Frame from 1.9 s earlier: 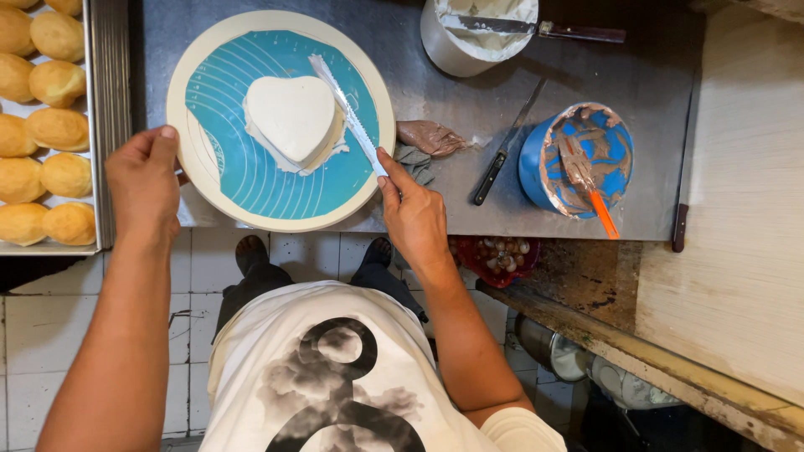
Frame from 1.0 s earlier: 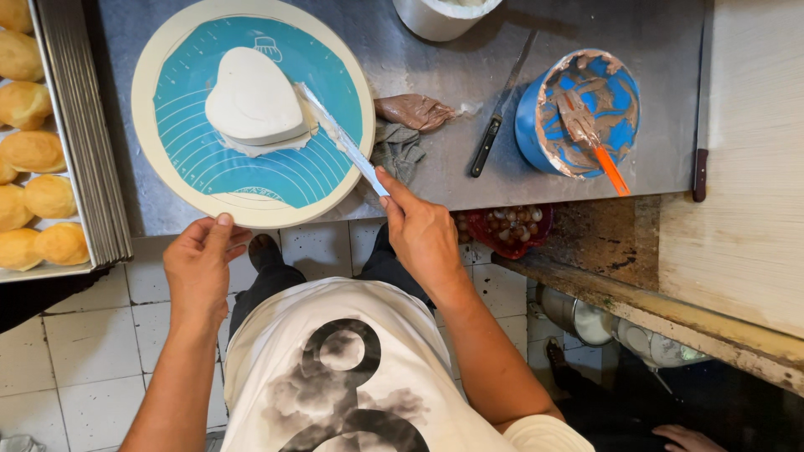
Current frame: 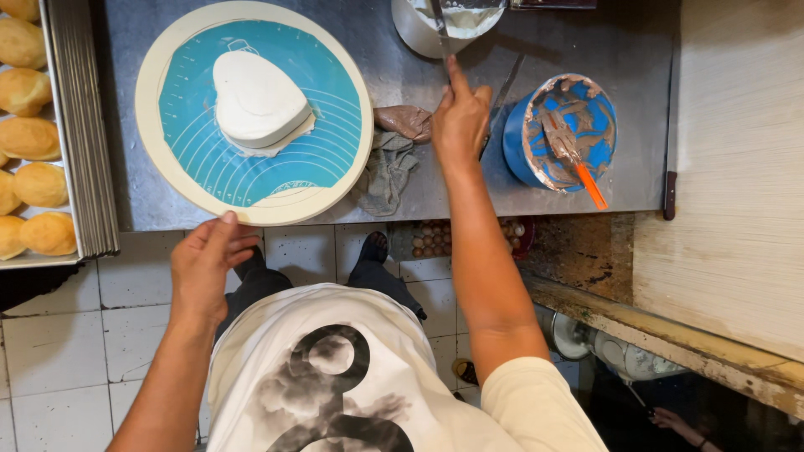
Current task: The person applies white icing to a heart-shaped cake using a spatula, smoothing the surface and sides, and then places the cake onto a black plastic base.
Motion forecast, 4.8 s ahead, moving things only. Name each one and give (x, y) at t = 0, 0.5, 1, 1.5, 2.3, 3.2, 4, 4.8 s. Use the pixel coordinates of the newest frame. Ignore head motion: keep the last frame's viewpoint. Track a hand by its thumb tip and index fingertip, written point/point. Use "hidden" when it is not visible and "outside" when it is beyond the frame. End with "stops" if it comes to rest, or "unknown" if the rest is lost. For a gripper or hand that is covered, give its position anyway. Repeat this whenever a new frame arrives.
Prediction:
long serrated icing spatula with black handle: (443, 35) (429, 78) (311, 88) (314, 108) (343, 148) (356, 163) (373, 183) (434, 105)
left hand: (236, 222)/(246, 227) (174, 173)/(171, 195) (137, 110)/(140, 107) (140, 135)/(145, 133) (216, 216)/(216, 222) (207, 205)/(203, 217) (238, 220)/(235, 228) (304, 266)/(298, 249)
right hand: (453, 97)/(457, 63) (448, 168)/(451, 139) (356, 150)/(351, 125) (357, 170)/(354, 145) (386, 206)/(379, 183) (396, 216)/(390, 194) (427, 236)/(418, 214) (452, 175)/(452, 143)

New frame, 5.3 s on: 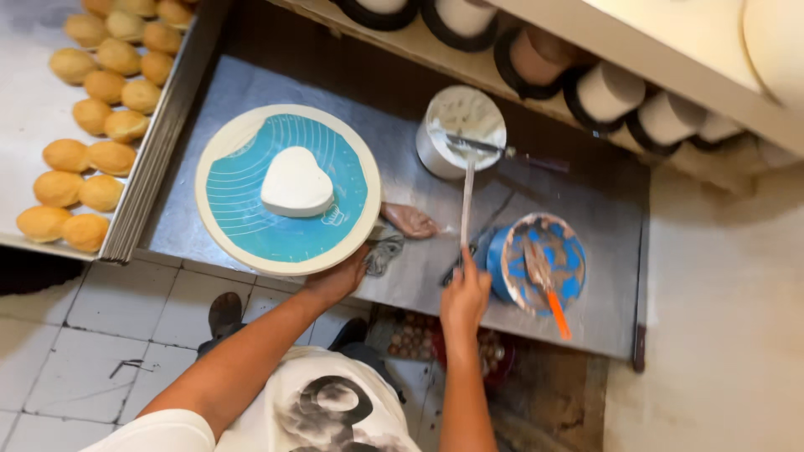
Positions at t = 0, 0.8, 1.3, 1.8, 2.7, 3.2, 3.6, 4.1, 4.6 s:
long serrated icing spatula with black handle: (467, 211) (446, 278) (435, 242) (431, 238) (380, 263) (340, 245) (335, 236) (337, 241) (341, 246)
round black plastic cake base: hidden hidden hidden (19, 155) (247, 314) (239, 314) (243, 312) (237, 311) (221, 318)
left hand: (370, 270)/(371, 252) (265, 300)/(265, 303) outside outside/(0, 136) (230, 262)/(239, 262) (229, 260)/(239, 261) (229, 257)/(240, 258) (225, 254)/(236, 257) (206, 260)/(222, 265)
right hand: (462, 279)/(468, 258) (418, 312)/(421, 320) (397, 277)/(406, 270) (394, 272)/(398, 285) (413, 310)/(424, 307) (366, 287)/(378, 284) (357, 263)/(362, 265) (359, 267)/(360, 269) (366, 273)/(366, 276)

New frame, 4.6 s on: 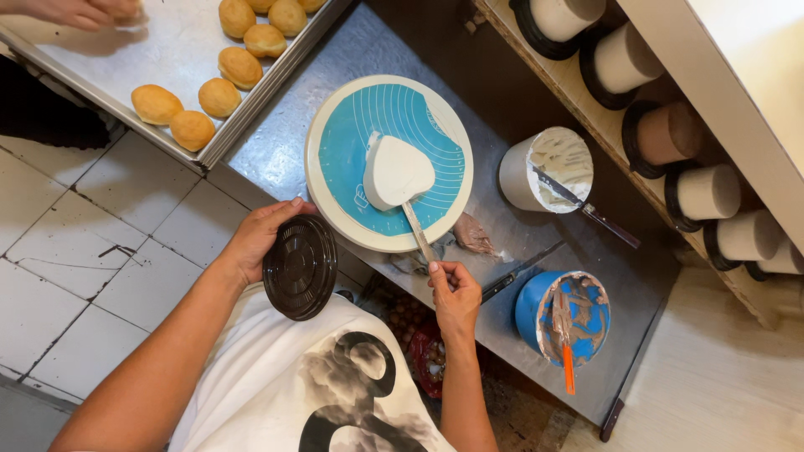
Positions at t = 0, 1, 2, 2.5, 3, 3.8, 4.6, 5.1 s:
round black plastic cake base: (299, 266) (283, 221) (270, 219) (274, 220) (278, 207) (292, 173) (362, 176) (366, 178)
left hand: (305, 207)/(313, 216) (232, 178)/(281, 188) (218, 181)/(270, 181) (224, 182)/(272, 181) (221, 175)/(266, 172) (242, 149)/(259, 150) (328, 147)/(332, 171) (330, 153)/(337, 174)
right hand: (436, 270)/(432, 272) (437, 264)/(438, 264) (441, 263)/(438, 266) (442, 263)/(442, 263) (442, 264)/(442, 264) (450, 266)/(448, 267) (442, 274)/(441, 274) (442, 275)/(441, 275)

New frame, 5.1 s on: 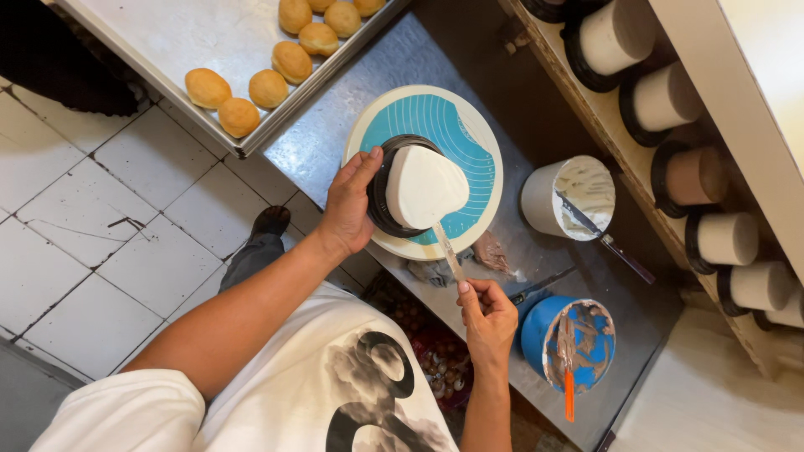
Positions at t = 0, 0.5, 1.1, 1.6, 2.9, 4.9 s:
white heart-shaped cake: (426, 186) (423, 179) (409, 159) (407, 155) (457, 98) hidden
long serrated icing spatula with black handle: (450, 254) (455, 252) (462, 238) (452, 235) (723, 320) (655, 374)
round black plastic cake base: (407, 186) (406, 184) (400, 175) (397, 169) (450, 110) hidden
left hand: (376, 157)/(379, 178) (371, 150)/(389, 154) (348, 153)/(378, 141) (347, 150)/(376, 137) (397, 78)/(443, 74) unknown
right hand: (466, 289)/(464, 288) (473, 304)/(484, 287) (488, 291)/(499, 272) (478, 290)/(490, 272) (693, 413)/(721, 405) (605, 427)/(629, 428)

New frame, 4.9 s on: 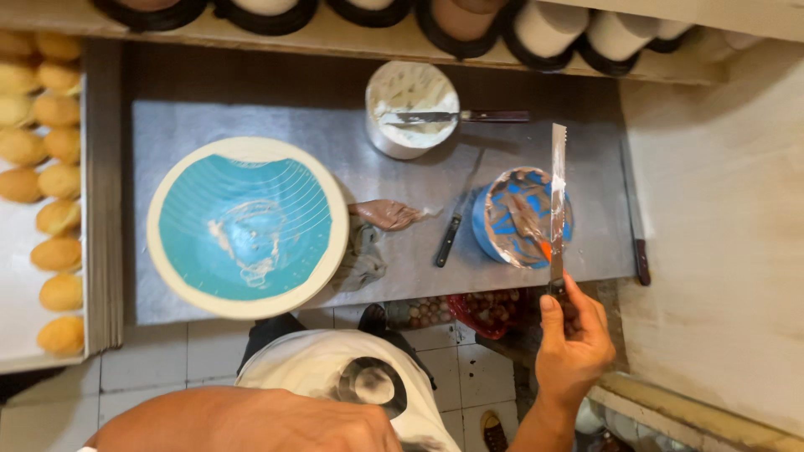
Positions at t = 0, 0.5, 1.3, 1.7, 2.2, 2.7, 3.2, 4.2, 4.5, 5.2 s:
cream cake turntable with teal mat: (247, 227) (247, 227) (263, 214) (259, 215) (260, 215) (261, 213) (237, 214) stops
long serrated icing spatula with black handle: (558, 220) (365, 232) (296, 230) (305, 234) (306, 237) (292, 258) (495, 253) (512, 252) (501, 262) (500, 300)
right hand: (549, 303)/(570, 285) (404, 274)/(399, 252) (347, 252)/(332, 239) (357, 259)/(345, 246) (358, 260)/(346, 246) (349, 278)/(338, 263) (488, 297)/(486, 293) (489, 303)/(508, 290) (482, 315)/(498, 300) (486, 347)/(489, 330)

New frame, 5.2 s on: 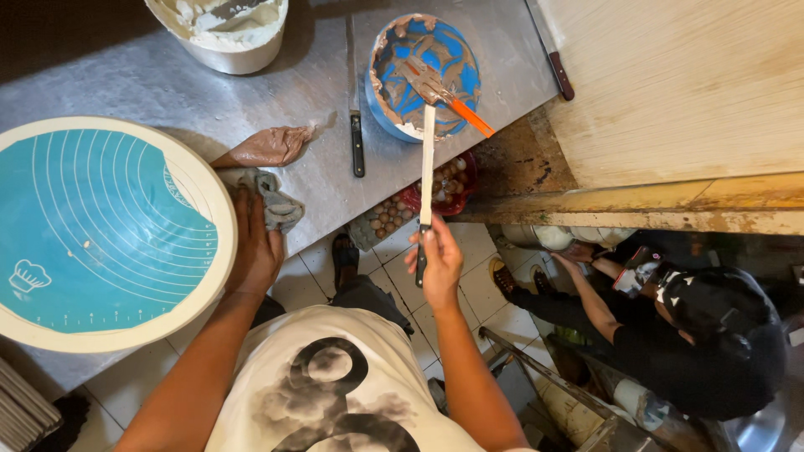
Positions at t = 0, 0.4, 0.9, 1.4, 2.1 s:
long serrated icing spatula with black handle: (426, 188) (437, 129) (428, 198) (409, 205) (329, 116)
left hand: (273, 232)/(260, 202) (271, 235)/(268, 210) (271, 236)/(268, 211) (273, 239)/(268, 212) (289, 203)/(290, 166)
right hand: (431, 241)/(428, 222) (428, 188)/(443, 166) (430, 251)/(432, 235) (418, 256)/(413, 250) (348, 178)/(351, 165)

